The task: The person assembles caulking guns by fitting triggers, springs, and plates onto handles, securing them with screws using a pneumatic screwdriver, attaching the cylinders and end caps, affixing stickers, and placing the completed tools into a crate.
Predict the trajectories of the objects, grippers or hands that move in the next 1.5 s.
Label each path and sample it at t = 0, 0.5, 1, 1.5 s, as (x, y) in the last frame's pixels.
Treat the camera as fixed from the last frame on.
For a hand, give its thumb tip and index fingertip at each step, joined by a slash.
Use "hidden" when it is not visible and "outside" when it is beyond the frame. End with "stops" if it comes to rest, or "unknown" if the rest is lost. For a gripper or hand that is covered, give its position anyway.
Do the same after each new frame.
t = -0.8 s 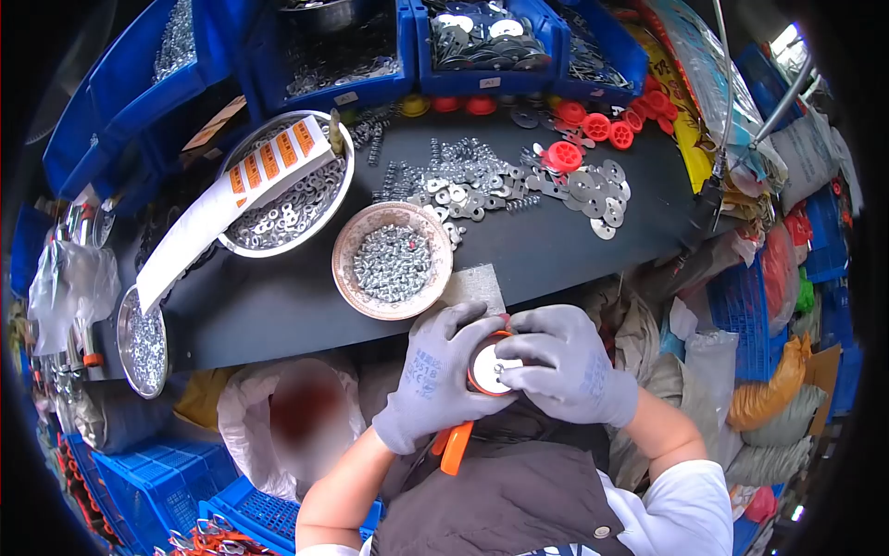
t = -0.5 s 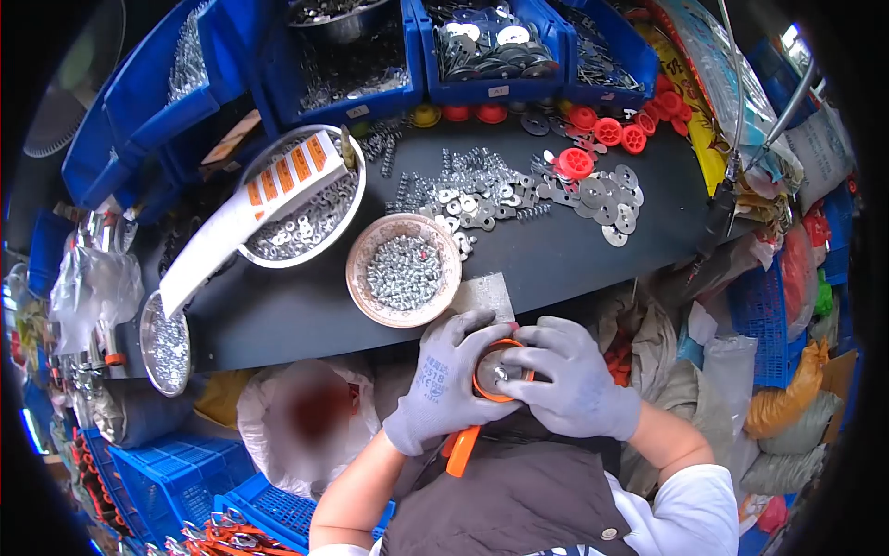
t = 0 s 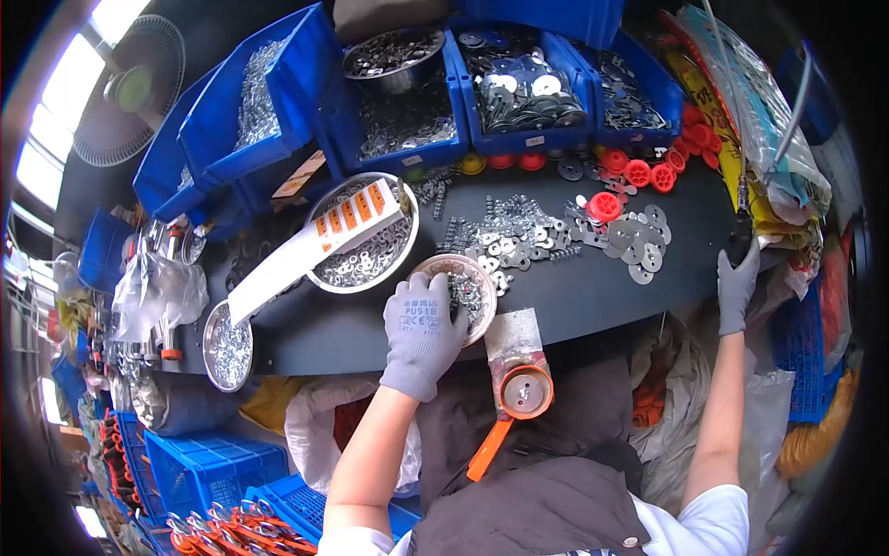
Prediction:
black pneumatic screwdriver: (740, 242) (734, 341) (679, 442) (698, 391)
left hand: (453, 308)/(445, 288) (473, 342)/(475, 328) (488, 407)/(495, 392) (483, 430)/(497, 416)
right hand: (727, 251)/(756, 235) (711, 346)/(737, 286) (726, 473)/(731, 325) (763, 397)/(748, 302)

